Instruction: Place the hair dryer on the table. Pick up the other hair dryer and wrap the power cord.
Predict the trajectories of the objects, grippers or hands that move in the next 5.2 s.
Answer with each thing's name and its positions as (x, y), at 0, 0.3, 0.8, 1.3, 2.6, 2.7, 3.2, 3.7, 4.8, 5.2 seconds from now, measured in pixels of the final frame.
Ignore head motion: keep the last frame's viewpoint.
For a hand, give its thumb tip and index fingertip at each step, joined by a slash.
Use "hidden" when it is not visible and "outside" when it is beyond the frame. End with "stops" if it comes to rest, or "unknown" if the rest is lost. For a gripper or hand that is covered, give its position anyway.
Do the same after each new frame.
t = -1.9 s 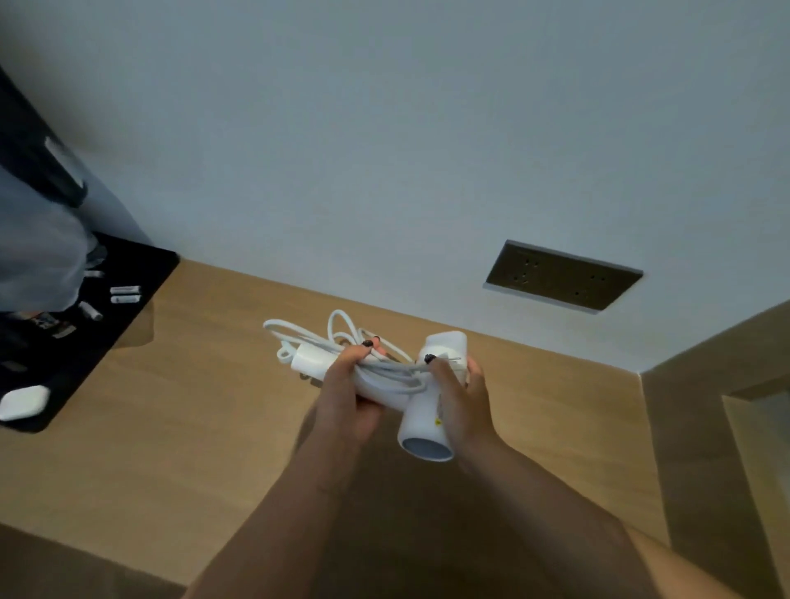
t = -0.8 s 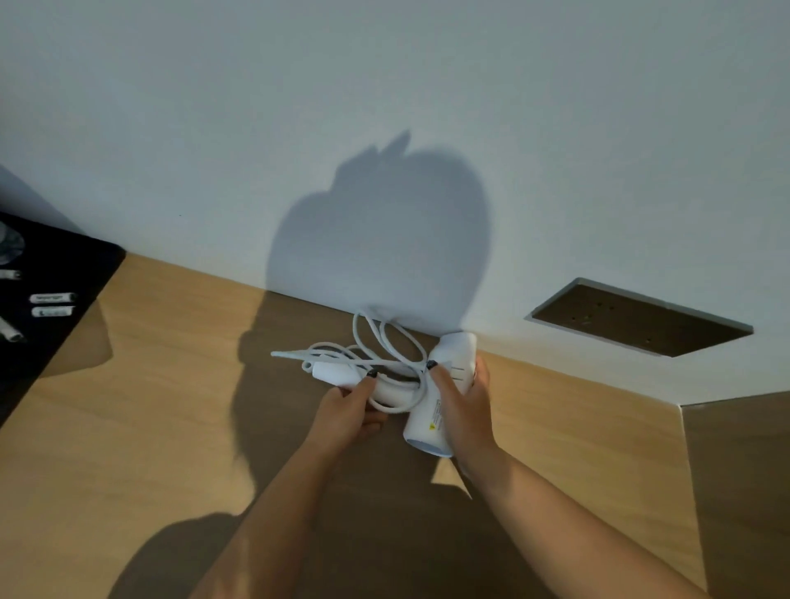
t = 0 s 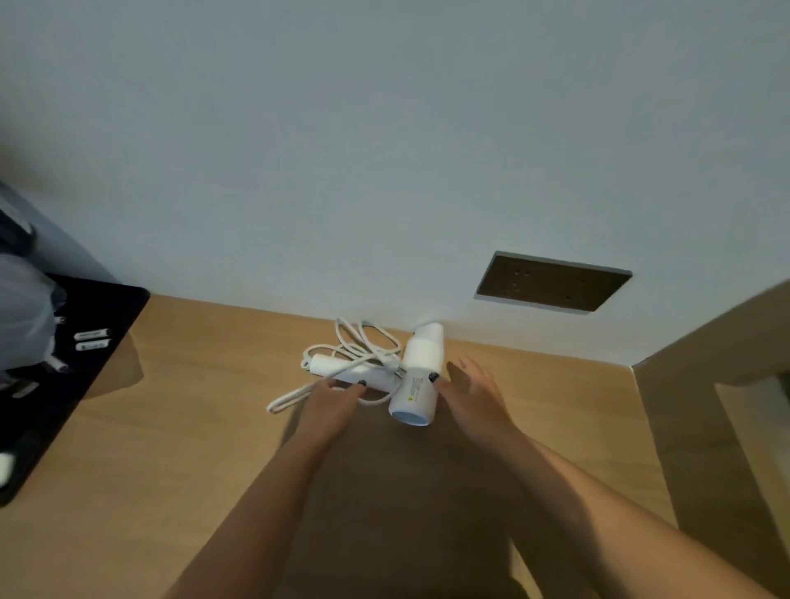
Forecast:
left hand: (362, 383)/(355, 386) (399, 405)/(380, 368) (526, 474)/(500, 403) outside/(762, 582) outside outside outside outside outside outside
right hand: (435, 374)/(459, 352) (465, 409)/(483, 362) (576, 494)/(602, 426) outside unknown

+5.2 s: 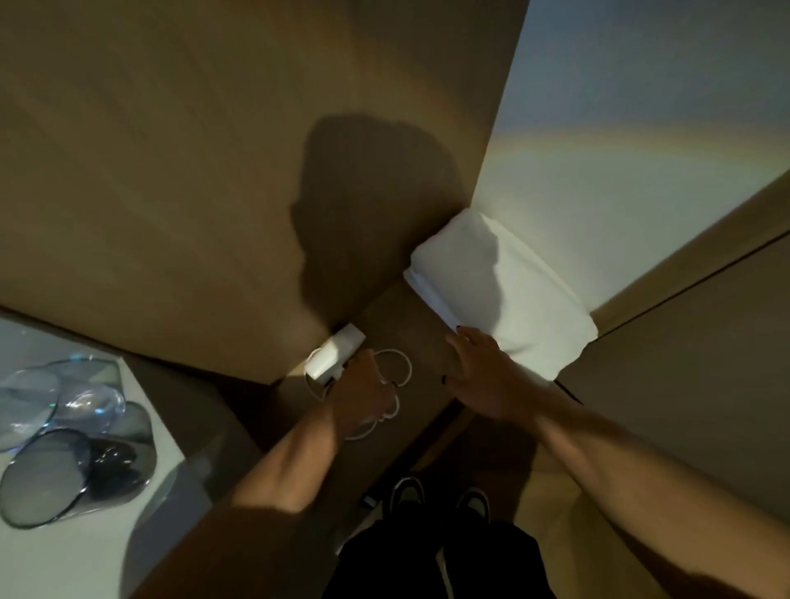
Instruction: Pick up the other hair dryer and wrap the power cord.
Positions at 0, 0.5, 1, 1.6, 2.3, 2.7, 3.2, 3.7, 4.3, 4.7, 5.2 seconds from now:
white hair dryer with cord: (337, 356) (337, 356) (340, 363) (357, 333) (383, 230) (427, 207) (486, 489) hidden hidden hidden hidden
left hand: (390, 383)/(367, 359) (370, 404)/(354, 400) (373, 389)/(364, 396) (379, 361)/(383, 360) (371, 281)/(389, 289) unknown
right hand: (444, 373)/(447, 330) (424, 367)/(419, 338) (427, 370)/(422, 346) (421, 350)/(400, 313) (394, 304)/(394, 275) (428, 337)/(420, 365) outside unknown

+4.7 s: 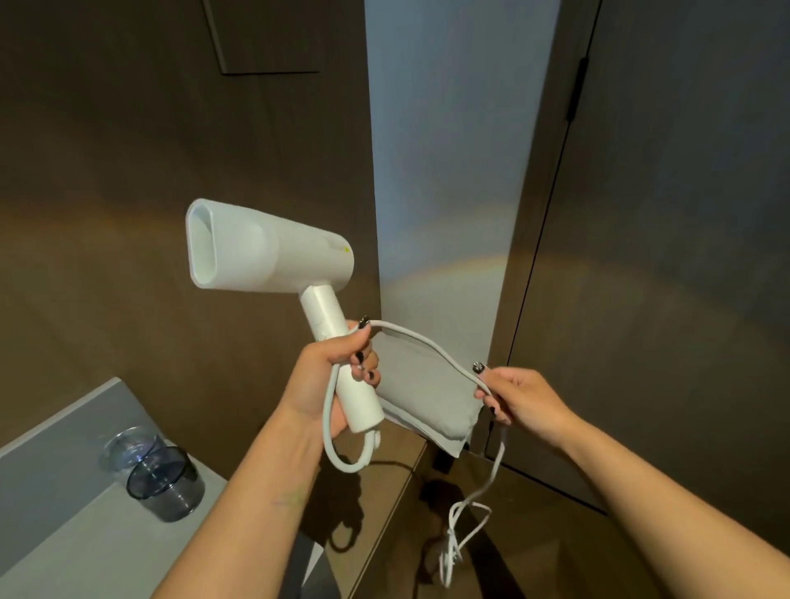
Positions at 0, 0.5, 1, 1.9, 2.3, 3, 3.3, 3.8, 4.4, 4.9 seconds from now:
white hair dryer with cord: (306, 278) (362, 296) (367, 283) (219, 311) (318, 292) (368, 311) (322, 311) (311, 324) (332, 324) (339, 331)
left hand: (376, 335)/(360, 339) (429, 375)/(432, 346) (435, 360)/(443, 345) (293, 290)/(288, 320) (382, 329)/(371, 339) (412, 380)/(408, 394) (382, 365)/(371, 367) (373, 359)/(368, 370) (392, 352)/(389, 361) (408, 357)/(417, 355)
right hand: (478, 370)/(473, 398) (457, 353)/(446, 378) (429, 363)/(424, 396) (493, 400)/(497, 424) (463, 352)/(473, 373) (451, 369)/(453, 372) (485, 380)/(490, 384) (512, 345)/(496, 366) (463, 319)/(447, 335) (467, 316)/(451, 298)

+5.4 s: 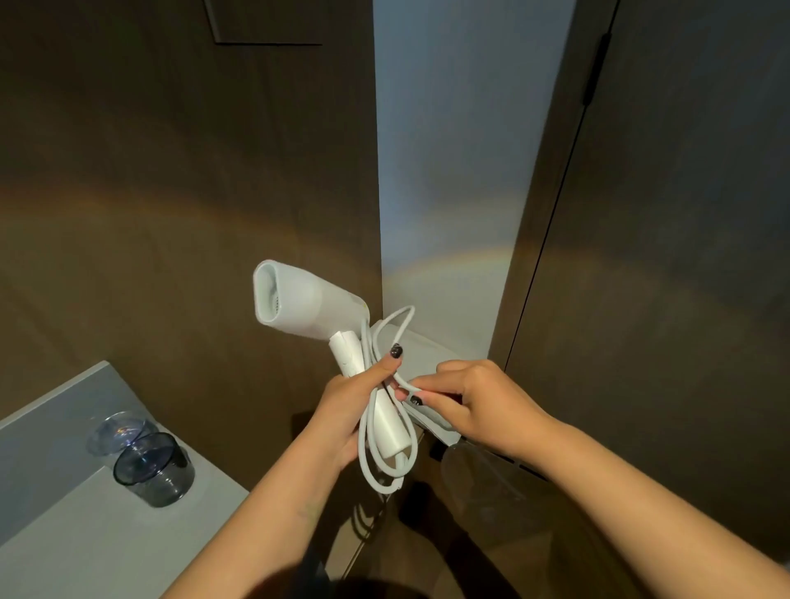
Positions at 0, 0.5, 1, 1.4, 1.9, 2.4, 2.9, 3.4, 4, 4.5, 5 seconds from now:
white hair dryer with cord: (336, 325) (280, 335) (274, 297) (344, 298) (389, 314) (289, 339) (316, 334) (313, 358) (303, 358) (265, 353) (264, 349)
left hand: (404, 358)/(402, 371) (360, 326)/(349, 341) (355, 314)/(342, 321) (397, 341)/(396, 355) (440, 396)/(437, 385) (386, 355)/(376, 347) (426, 376)/(411, 336) (406, 371)/(417, 365) (391, 378)/(397, 375) (346, 374)/(337, 370) (342, 384)/(333, 376)
right hand: (415, 392)/(394, 378) (436, 394)/(436, 420) (481, 373)/(490, 406) (450, 336)/(464, 353) (438, 352)/(456, 364) (500, 376)/(479, 379) (447, 353)/(431, 361) (418, 418)/(424, 411) (393, 413)/(401, 419) (411, 429)/(436, 458) (467, 419)/(508, 444)

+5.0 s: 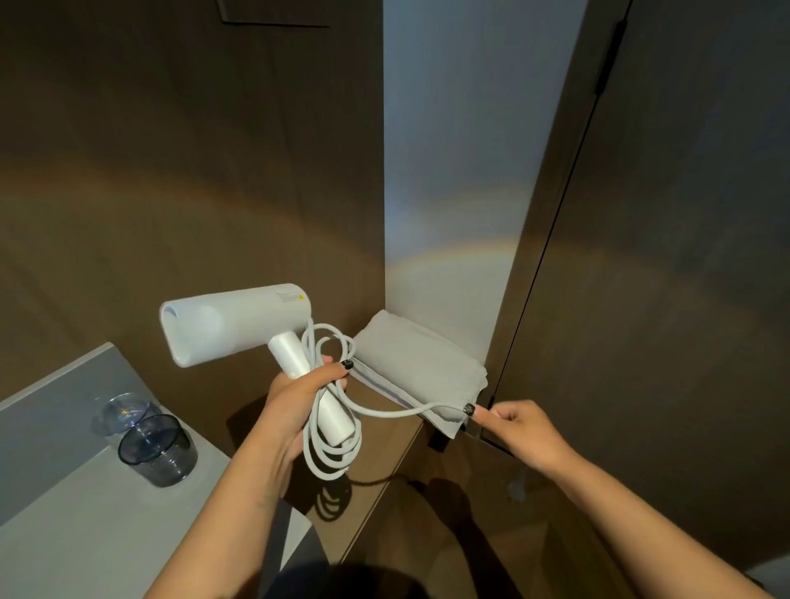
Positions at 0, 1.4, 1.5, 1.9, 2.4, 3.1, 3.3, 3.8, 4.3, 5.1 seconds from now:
white hair dryer with cord: (269, 333) (281, 346) (266, 343) (265, 361) (297, 378) (326, 409) (334, 448) outside outside hidden
left hand: (346, 370)/(337, 363) (349, 399)/(358, 384) (332, 394)/(341, 385) (323, 409)/(326, 404) (353, 422)/(344, 417) (398, 420)/(386, 410) (413, 430)/(384, 426) (366, 565)/(335, 572) outside unknown
right hand: (468, 408)/(509, 433) (423, 387)/(432, 409) (435, 390)/(437, 411) (428, 414)/(408, 418) (387, 407)/(369, 410) (411, 413)/(393, 396) (419, 433)/(404, 408) (381, 557)/(354, 538) outside unknown

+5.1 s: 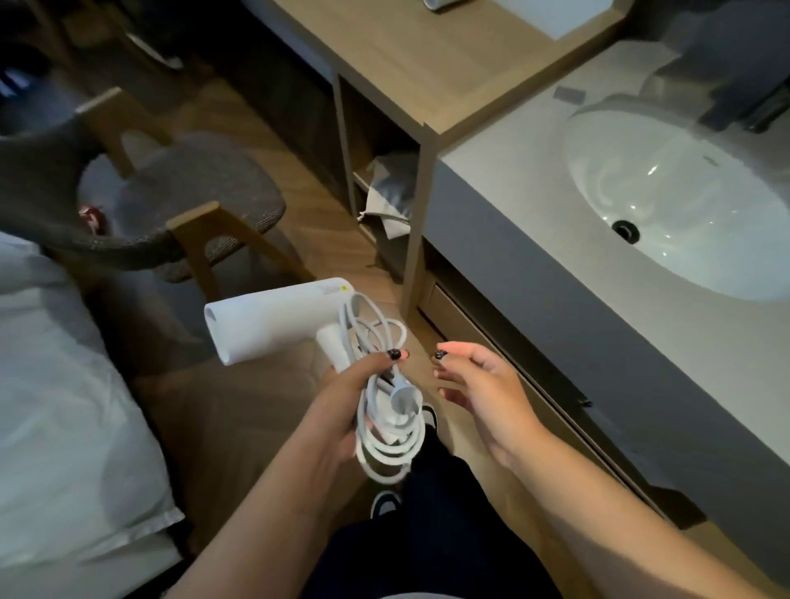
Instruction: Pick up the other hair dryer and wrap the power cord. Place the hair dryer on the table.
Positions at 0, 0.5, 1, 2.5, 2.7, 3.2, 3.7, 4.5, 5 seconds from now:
white hair dryer with cord: (315, 327) (292, 197) (288, 96) outside outside outside outside outside outside
left hand: (405, 362)/(407, 367) (369, 225)/(362, 230) (353, 125)/(352, 130) outside outside outside outside outside outside
right hand: (440, 359)/(434, 350) (401, 222)/(394, 219) (361, 129)/(358, 147) outside outside outside outside outside outside

